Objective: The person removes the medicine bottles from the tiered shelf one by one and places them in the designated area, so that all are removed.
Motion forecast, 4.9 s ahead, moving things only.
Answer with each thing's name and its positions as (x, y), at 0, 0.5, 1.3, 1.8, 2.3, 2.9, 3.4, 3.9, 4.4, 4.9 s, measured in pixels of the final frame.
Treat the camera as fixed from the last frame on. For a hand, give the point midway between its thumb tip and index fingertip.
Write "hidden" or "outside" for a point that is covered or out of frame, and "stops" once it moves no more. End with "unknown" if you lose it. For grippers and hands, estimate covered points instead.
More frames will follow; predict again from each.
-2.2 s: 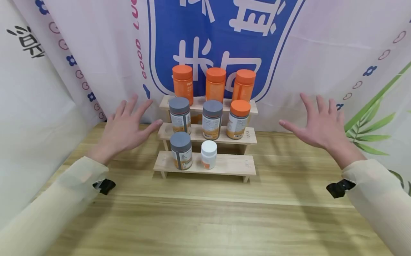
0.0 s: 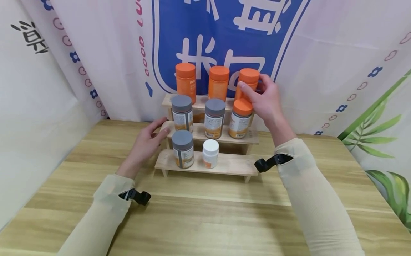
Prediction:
orange medicine bottle: (247, 84) (248, 84) (269, 88) (282, 93) (288, 106) (286, 115) (285, 122) (285, 128) (284, 132) (283, 135)
right hand: (240, 79) (241, 78) (262, 75) (276, 82) (283, 95) (281, 106) (279, 112) (279, 119) (278, 122) (277, 125)

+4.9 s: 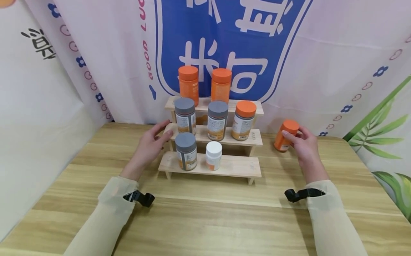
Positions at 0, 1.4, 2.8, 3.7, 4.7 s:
right hand: (280, 126) (292, 113) (271, 105) (243, 85) (220, 73)

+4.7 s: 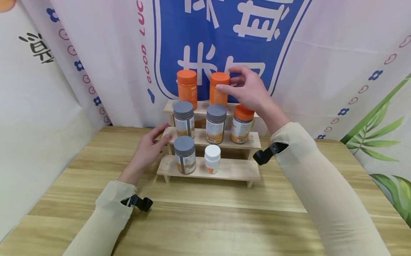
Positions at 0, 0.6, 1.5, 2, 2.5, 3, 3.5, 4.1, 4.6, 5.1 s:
orange medicine bottle: (219, 89) (219, 89) (230, 83) (244, 81) (259, 83) (276, 89) (291, 96) (301, 104) (309, 112) (312, 121)
right hand: (218, 77) (214, 84) (224, 72) (239, 70) (252, 72) (270, 78) (286, 85) (295, 94) (303, 102) (307, 111)

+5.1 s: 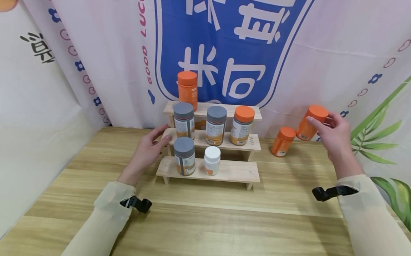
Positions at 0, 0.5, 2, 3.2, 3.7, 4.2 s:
orange medicine bottle: (311, 123) (309, 129) (297, 144) (294, 148) stops
right hand: (306, 113) (303, 120) (295, 135) (302, 130) (304, 126) (297, 121)

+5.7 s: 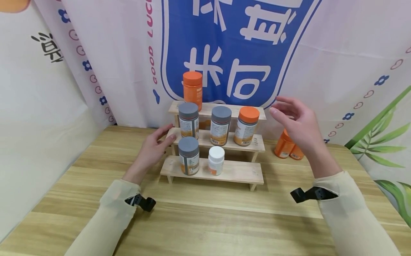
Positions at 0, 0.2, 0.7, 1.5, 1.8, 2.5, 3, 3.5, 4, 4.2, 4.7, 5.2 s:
orange medicine bottle: (193, 90) (193, 90) (193, 90) (193, 90) (193, 90) (193, 90) (193, 90) (193, 90) (192, 90) (193, 90) (199, 87) (213, 82)
right hand: (267, 102) (261, 97) (244, 88) (215, 83) (208, 82) (197, 78) (193, 79) (189, 79) (185, 82) (186, 83) (191, 76) (207, 72)

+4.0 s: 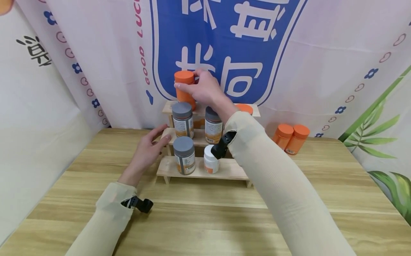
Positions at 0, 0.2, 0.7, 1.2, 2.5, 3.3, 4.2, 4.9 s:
orange medicine bottle: (185, 90) (185, 89) (191, 86) (205, 81) (255, 81) (284, 92) (312, 111) (326, 117)
right hand: (178, 81) (178, 82) (183, 75) (199, 71) (247, 68) (279, 79) (306, 99) (320, 106)

